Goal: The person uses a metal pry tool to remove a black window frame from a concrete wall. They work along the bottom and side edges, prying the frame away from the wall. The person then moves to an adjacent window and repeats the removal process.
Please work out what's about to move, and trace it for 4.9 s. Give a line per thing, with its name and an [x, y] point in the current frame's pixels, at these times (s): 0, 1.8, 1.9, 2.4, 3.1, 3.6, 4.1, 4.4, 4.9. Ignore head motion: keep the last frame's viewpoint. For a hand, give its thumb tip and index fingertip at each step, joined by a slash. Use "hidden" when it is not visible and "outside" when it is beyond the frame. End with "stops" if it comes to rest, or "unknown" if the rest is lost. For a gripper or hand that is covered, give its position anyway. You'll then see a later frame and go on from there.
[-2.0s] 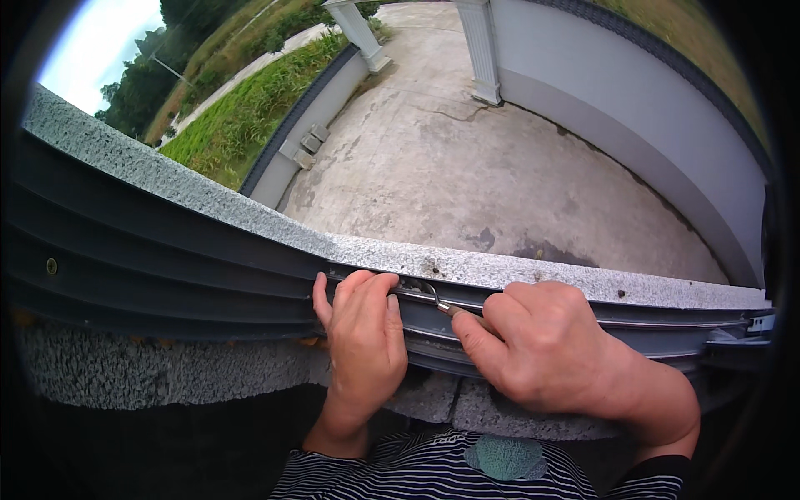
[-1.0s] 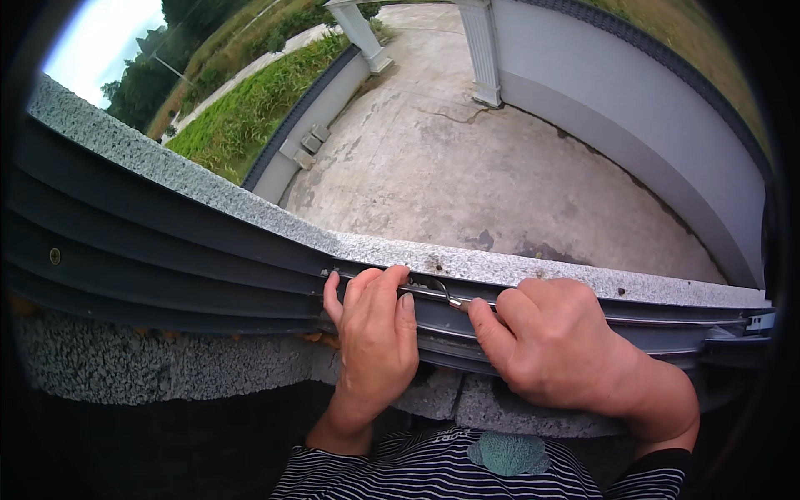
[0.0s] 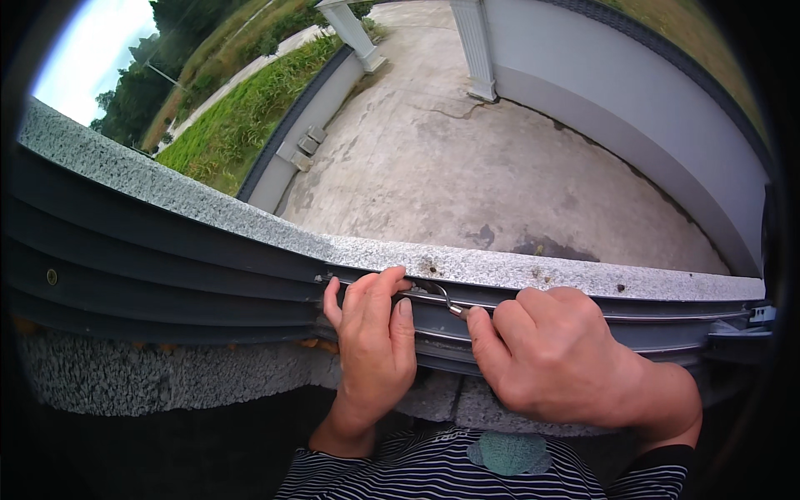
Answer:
small metal palette knife with wooden handle: [456, 309] [444, 299] [441, 303] [441, 301] [440, 304] [456, 301] [467, 302] [453, 302] [450, 299]
left hand: [405, 302]/[403, 271] [419, 309]/[410, 288] [417, 309]/[408, 288] [418, 309]/[411, 286] [415, 312]/[407, 288] [401, 304]/[398, 278] [397, 301]/[394, 276] [391, 302]/[391, 278] [390, 302]/[384, 275]
right hand: [502, 349]/[519, 350] [486, 328]/[484, 307] [485, 330]/[481, 306] [485, 330]/[475, 300] [481, 331]/[474, 308] [506, 331]/[501, 307] [523, 327]/[500, 303] [505, 325]/[480, 301] [495, 325]/[484, 304]

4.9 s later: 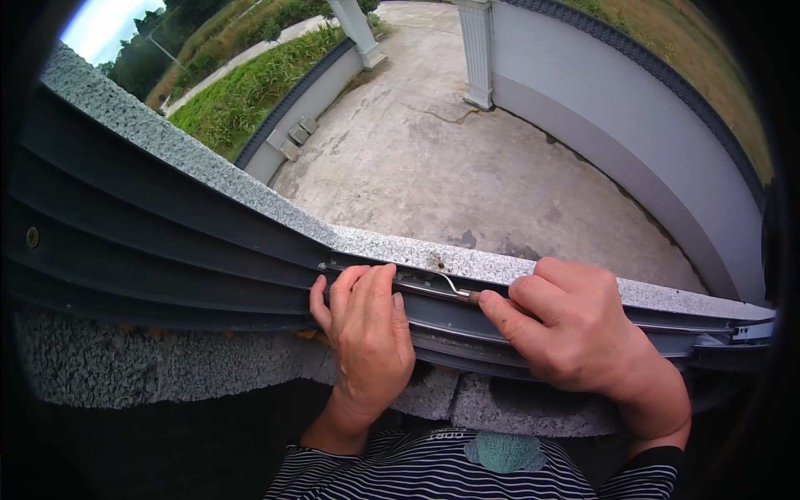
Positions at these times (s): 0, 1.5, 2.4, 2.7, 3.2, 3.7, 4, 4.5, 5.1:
small metal palette knife with wooden handle: [464, 295] [499, 282] [476, 271] [474, 271] [474, 272] [470, 273] [467, 273] stops
left hand: [396, 296]/[392, 268] [396, 292]/[391, 260] [400, 291]/[399, 259] [411, 299]/[411, 268] [409, 295]/[403, 261] stops
right hand: [506, 323]/[498, 301] [536, 286]/[530, 281] [512, 272]/[504, 271] [510, 272]/[502, 272] [508, 273]/[503, 274] [502, 274]/[500, 277] [496, 276]/[498, 276] [496, 284]/[496, 281] [496, 288]/[497, 284]

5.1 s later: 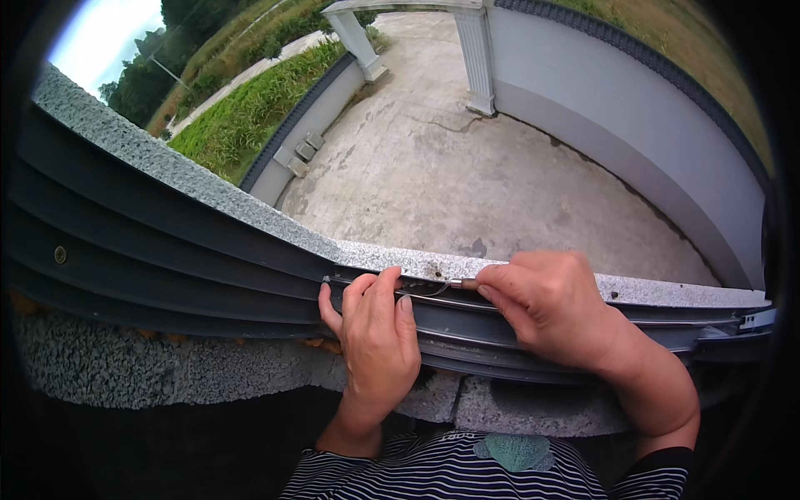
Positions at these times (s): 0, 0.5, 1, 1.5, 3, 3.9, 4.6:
small metal palette knife with wooden handle: [458, 284] [462, 283] [461, 281] [461, 282] [469, 280] [491, 279] [478, 282]
left hand: [404, 300]/[398, 269] [401, 300]/[403, 276] [401, 303]/[396, 275] [404, 300]/[400, 274] [418, 305]/[419, 275] [401, 301]/[396, 267] [415, 308]/[413, 270]
right hand: [487, 293]/[488, 289] [489, 289]/[496, 288] [488, 288]/[499, 288] [491, 289]/[496, 287] [497, 286]/[503, 284] [522, 280]/[522, 280] [508, 286]/[507, 285]

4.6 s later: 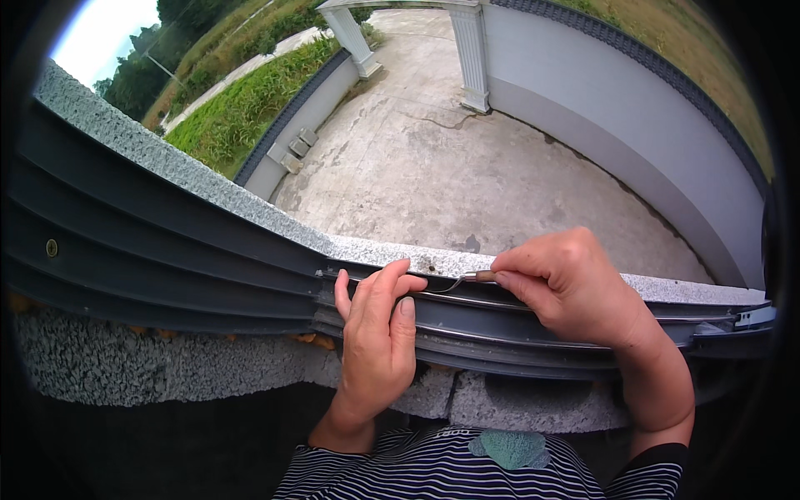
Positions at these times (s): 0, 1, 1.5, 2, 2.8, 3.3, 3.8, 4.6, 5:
small metal palette knife with wooden handle: [471, 276] [463, 276] [475, 247] [483, 276] [475, 276] [468, 277] [463, 280] [464, 265] [470, 280]
left hand: [408, 302]/[406, 264] [401, 298]/[403, 263] [385, 301]/[376, 266] [398, 296]/[395, 263] [406, 300]/[408, 266] [406, 293]/[405, 262] [398, 295]/[403, 267] [384, 305]/[381, 270] [386, 296]/[382, 264]
right hand: [502, 280]/[501, 279] [491, 279]/[495, 279] [510, 260]/[511, 253] [516, 276]/[517, 280] [505, 278]/[501, 277] [497, 283]/[502, 285] [505, 292]/[495, 285] [513, 284]/[504, 273] [502, 284]/[507, 285]

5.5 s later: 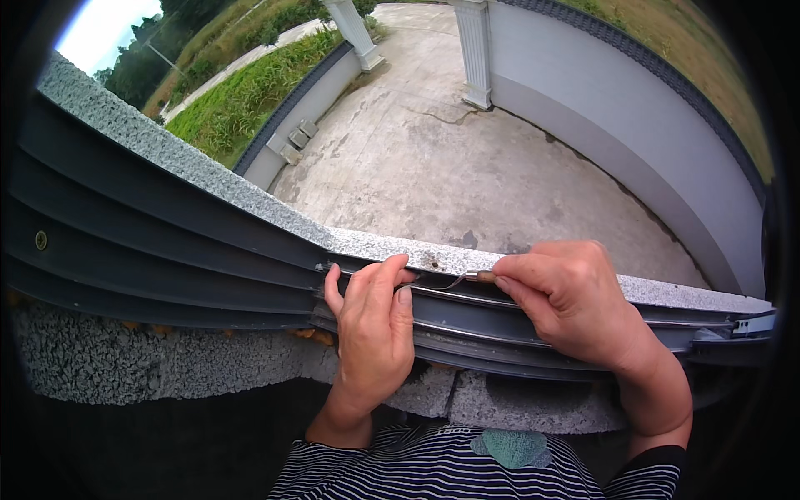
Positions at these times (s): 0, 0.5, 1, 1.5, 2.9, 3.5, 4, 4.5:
small metal palette knife with wooden handle: [472, 275] [464, 276] [455, 276] [484, 276] [468, 280] [460, 280] [461, 278] [466, 284]
left hand: [402, 289]/[405, 258] [399, 292]/[404, 263] [365, 298]/[369, 269] [388, 292]/[379, 262] [374, 294]/[381, 274] [381, 299]/[378, 277] stops
right hand: [503, 279]/[505, 281] [500, 286]/[500, 283] [498, 288]/[487, 272] [521, 282]/[518, 275] [499, 287]/[509, 288] [493, 291]/[499, 290] [492, 285]/[492, 284] [495, 296]/[511, 304]

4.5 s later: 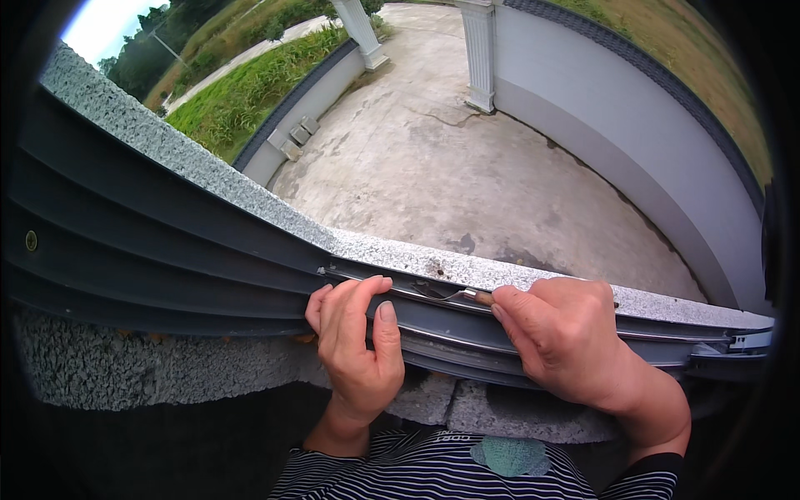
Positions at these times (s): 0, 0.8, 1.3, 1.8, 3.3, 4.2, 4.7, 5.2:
small metal palette knife with wooden handle: [471, 294] [460, 289] [476, 253] [475, 288] [465, 262] [439, 283] [429, 283] [427, 284]
left hand: [386, 306]/[381, 280] [397, 304]/[392, 274] [369, 314]/[363, 280] [390, 305]/[372, 269] [377, 309]/[360, 273] [394, 296]/[374, 262] [377, 298]/[361, 262] [378, 294]/[359, 258]
right hand: [500, 307]/[516, 316] [503, 310]/[489, 289] [504, 278]/[504, 267] [504, 293]/[500, 290] [499, 284]/[497, 272] [470, 295]/[473, 294] [457, 293]/[466, 296] [465, 311]/[467, 300]

